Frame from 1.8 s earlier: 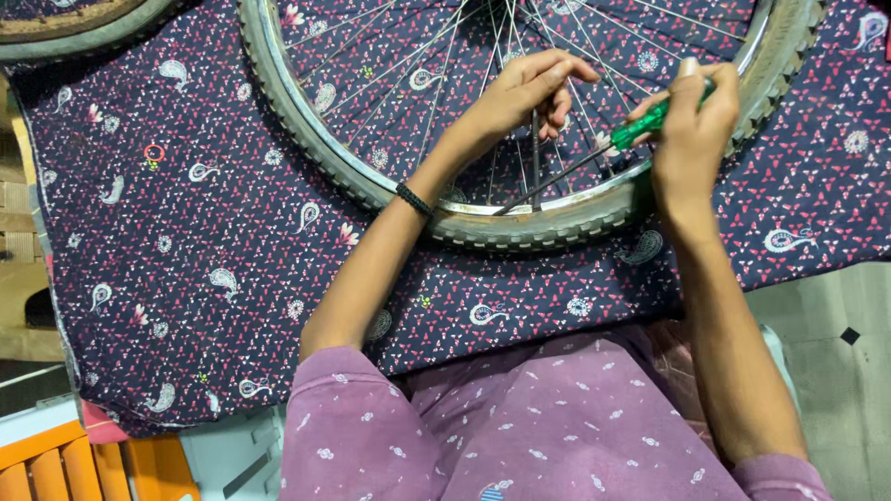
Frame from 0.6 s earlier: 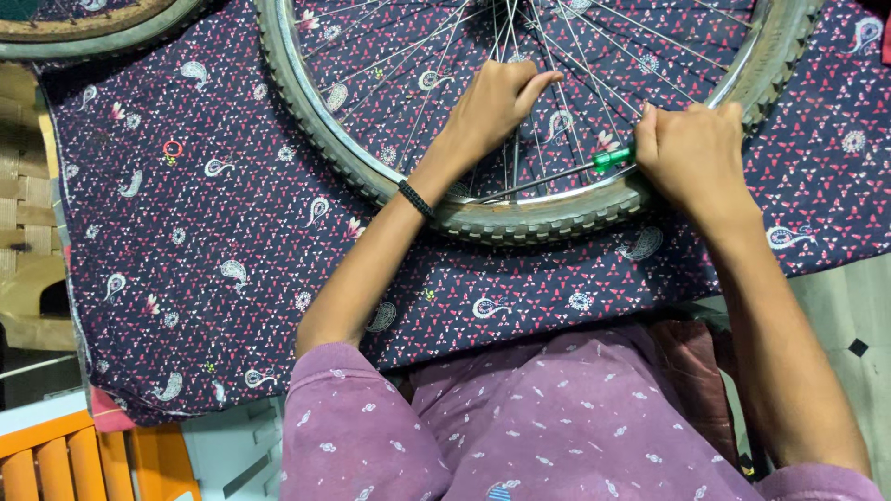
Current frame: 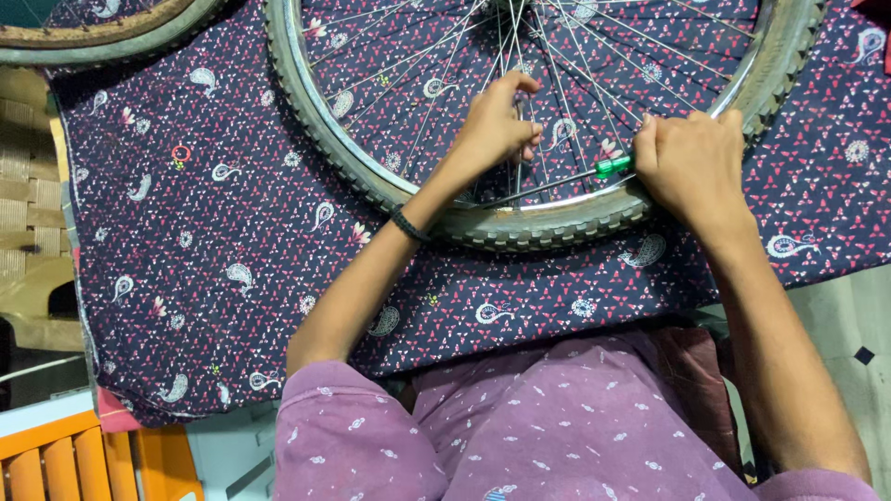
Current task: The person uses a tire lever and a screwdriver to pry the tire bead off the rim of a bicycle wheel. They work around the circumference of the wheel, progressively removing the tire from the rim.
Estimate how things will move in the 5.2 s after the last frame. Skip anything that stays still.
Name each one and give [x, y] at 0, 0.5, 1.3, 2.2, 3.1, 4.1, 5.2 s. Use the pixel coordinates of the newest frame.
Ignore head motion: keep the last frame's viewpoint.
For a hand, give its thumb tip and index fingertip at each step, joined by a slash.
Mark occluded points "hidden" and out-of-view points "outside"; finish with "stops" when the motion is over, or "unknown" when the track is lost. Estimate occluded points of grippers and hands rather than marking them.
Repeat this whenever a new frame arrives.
green-handled screwdriver: [599, 170] [602, 174] [612, 192] [665, 296] [645, 285] [646, 275] [643, 275]
metal tire lever: [518, 161] [520, 157] [514, 169] [519, 166] [520, 170] [529, 217] [502, 90]
left hand: [536, 127]/[536, 91] [532, 111]/[537, 99] [504, 157]/[520, 140] [506, 138]/[523, 131] [526, 123]/[502, 112] [516, 230]/[489, 231] [473, 79]/[457, 82]
right hand: [644, 122]/[661, 160] [648, 126]/[664, 158] [663, 150]/[672, 173] [724, 235]/[725, 275] [686, 222]/[696, 262] [688, 231]/[694, 243] [678, 230]/[689, 239]

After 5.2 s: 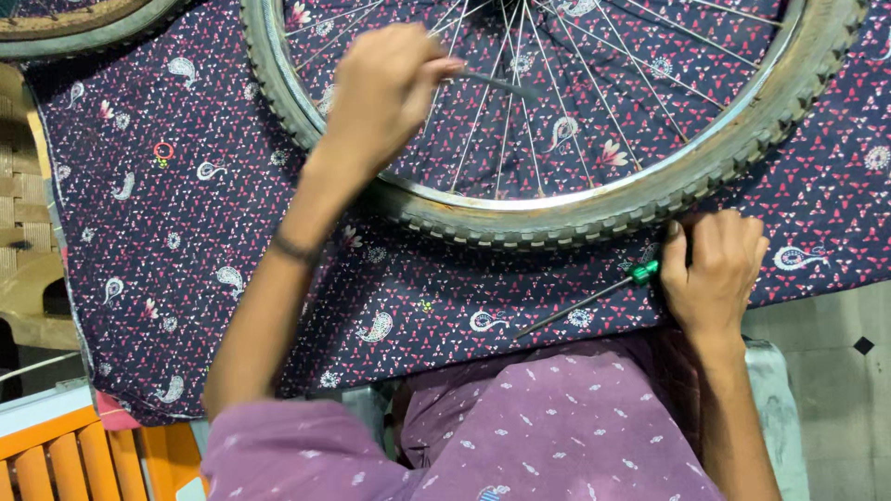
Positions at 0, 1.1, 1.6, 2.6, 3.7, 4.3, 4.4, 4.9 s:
green-handled screwdriver: [635, 277] [632, 268] [632, 268] [816, 245] [689, 134] [711, 109] [731, 114] [769, 157]
metal tire lever: [480, 79] [317, 248] [312, 248] [317, 239] stops
bicycle wheel with silver rim and knobby tire: [543, 56] [513, 26] [523, 26] [505, 21] [508, 35] [519, 23] [523, 19] [534, 21]
left hand: [447, 67]/[431, 71] [316, 277]/[307, 262] [321, 268]/[303, 250] [524, 249]/[531, 217] [537, 249]/[546, 217] stops
right hand: [675, 229]/[688, 239] [712, 200]/[699, 148] [755, 172]/[793, 101] [830, 266]/[835, 245] [733, 76]/[749, 74] [772, 76]/[739, 57] [800, 91]/[775, 64] [808, 164]/[815, 143]

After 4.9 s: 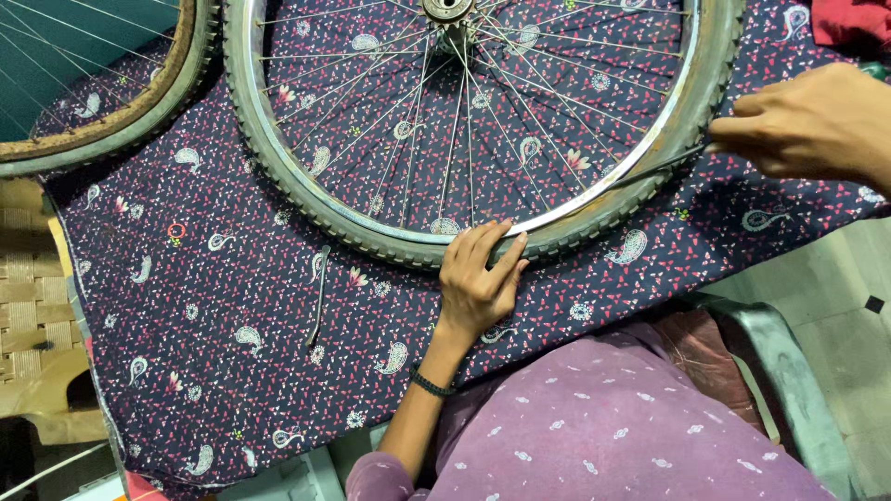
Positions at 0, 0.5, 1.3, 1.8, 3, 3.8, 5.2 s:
green-handled screwdriver: [696, 152] [677, 179] [690, 205] [688, 219] [250, 302] stops
metal tire lever: [320, 296] [320, 296] [320, 296] [320, 296] [309, 270] [314, 270] [596, 190]
bicycle wheel with silver rim and knobby tire: [473, 77] [474, 75] [465, 85] [458, 94] [469, 105] [487, 124] [466, 119]
left hand: [522, 262]/[523, 235] [522, 259]/[524, 232] [517, 260]/[516, 234] [515, 261]/[515, 235] [520, 259]/[524, 213] [503, 260]/[513, 218] [508, 263]/[513, 220]
right hand: [728, 151]/[729, 133] [689, 148]/[706, 162] [704, 224]/[756, 235] [703, 237]/[749, 254] [317, 336]/[289, 311] [337, 329]/[307, 326] [664, 188]/[687, 210]

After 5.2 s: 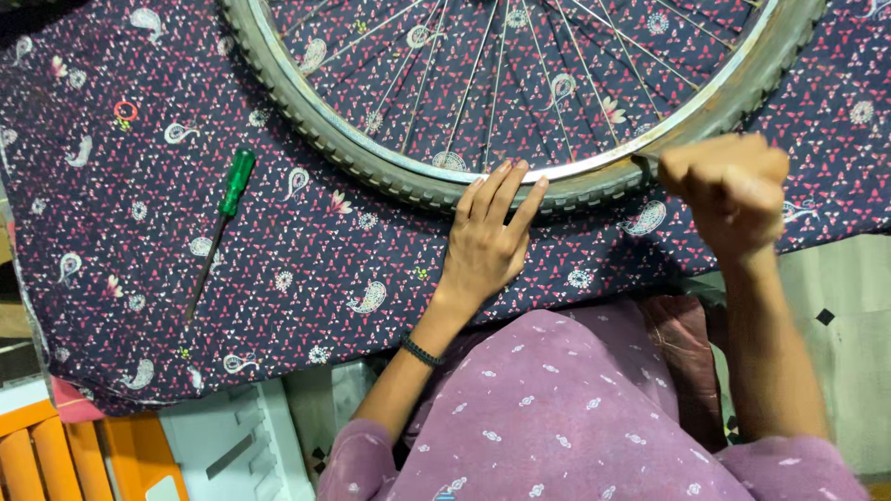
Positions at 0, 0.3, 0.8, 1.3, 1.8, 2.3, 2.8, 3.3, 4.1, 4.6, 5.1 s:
metal tire lever: [651, 163] [655, 177] [649, 136] [639, 132] [667, 144] [663, 113] [659, 144] [653, 183] [594, 196] [594, 149] [610, 171]
bicycle wheel with silver rim and knobby tire: [515, 49] [513, 52] [518, 55] [504, 48] [520, 36] [515, 36] [520, 38] [525, 49] [535, 63] [526, 46] [527, 46]
left hand: [523, 226]/[544, 180] [523, 224]/[544, 179] [524, 225]/[547, 180] [531, 223]/[543, 183] [545, 225]/[548, 183] [546, 224]/[550, 184] [544, 224]/[551, 187] [544, 225]/[553, 184] [553, 230]/[535, 180] [554, 229]/[544, 185] [539, 226]/[542, 184]
right hand: [744, 176]/[745, 204] [696, 253]/[685, 254] [646, 5]/[652, 82] outside/[620, 45] [791, 19]/[742, 101] outside/[689, 31] [559, 24]/[551, 53] [858, 186]/[761, 221] [617, 268]/[601, 281] [564, 4]/[575, 65] [775, 54]/[699, 131]

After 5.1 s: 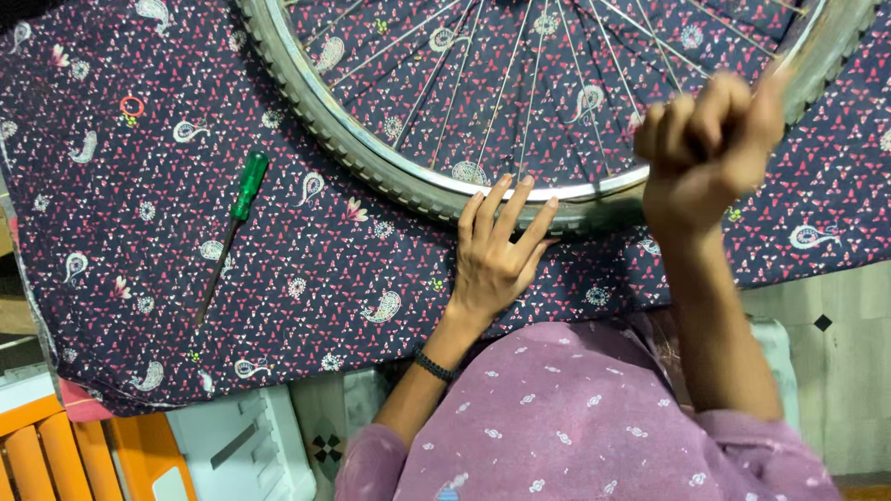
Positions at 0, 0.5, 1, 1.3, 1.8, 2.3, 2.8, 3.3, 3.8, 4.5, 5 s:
metal tire lever: [624, 192] [576, 229] [573, 209] [559, 180] [558, 159] [564, 167] [621, 172] [608, 172] [678, 121] [605, 242] [586, 233]
bicycle wheel with silver rim and knobby tire: [546, 56] [552, 68] [552, 66] [550, 62] [554, 51] [546, 48] [549, 44] [564, 34] [561, 23] [574, 36] [567, 42]
left hand: [546, 240]/[554, 199] [550, 248]/[531, 192] [546, 245]/[539, 194] [554, 244]/[531, 202] [521, 238]/[528, 188] [478, 235]/[474, 179] [536, 248]/[526, 189] [593, 242]/[612, 206] [588, 233]/[598, 201] [502, 218]/[460, 184] [514, 214]/[462, 187]
right hand: [805, 88]/[719, 158] [653, 315]/[605, 305] [621, 215]/[615, 242] [537, 49]/[533, 103] [542, 23]/[544, 75] [576, 16]/[571, 84] [671, 4]/[643, 86] [559, 28]/[569, 98] outside/[805, 17] [743, 279]/[678, 290] [667, 301]/[619, 306]

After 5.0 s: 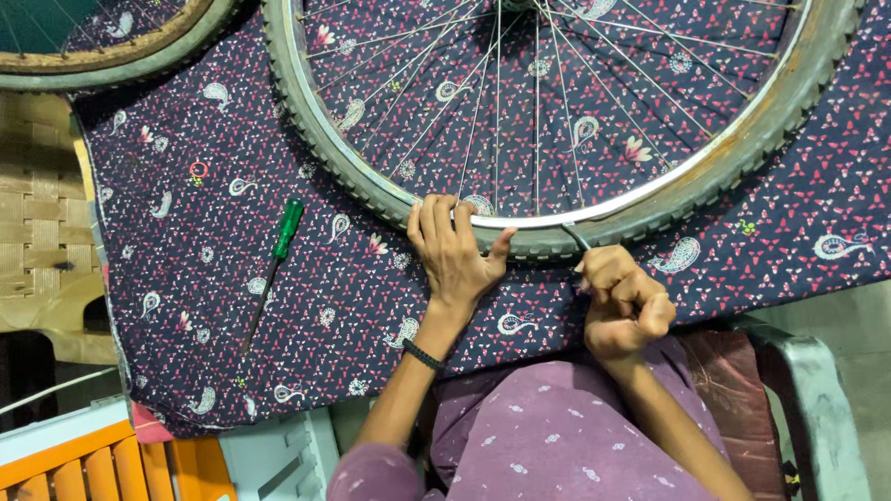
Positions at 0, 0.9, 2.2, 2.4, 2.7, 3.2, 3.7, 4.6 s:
metal tire lever: [579, 239] [622, 190] [655, 177] [646, 176] [652, 161] [676, 189] [622, 233] [606, 233]
bicycle wheel with silver rim and knobby tire: [550, 70] [542, 86] [550, 54] [551, 49] [551, 46] [552, 36] [551, 69] [547, 77]
left hand: [516, 227]/[469, 207] [580, 246]/[520, 215] [589, 238]/[605, 210] [594, 239]/[607, 213] [592, 242]/[605, 214] [576, 251]/[591, 215] [549, 263]/[539, 208] [545, 261]/[536, 205]
right hand: [659, 300]/[622, 311] [575, 85]/[599, 133] [748, 28]/[720, 98] [697, 6]/[687, 85] [693, 6]/[699, 75] [805, 28]/[764, 117] [748, 265]/[700, 286] [665, 256]/[642, 295]

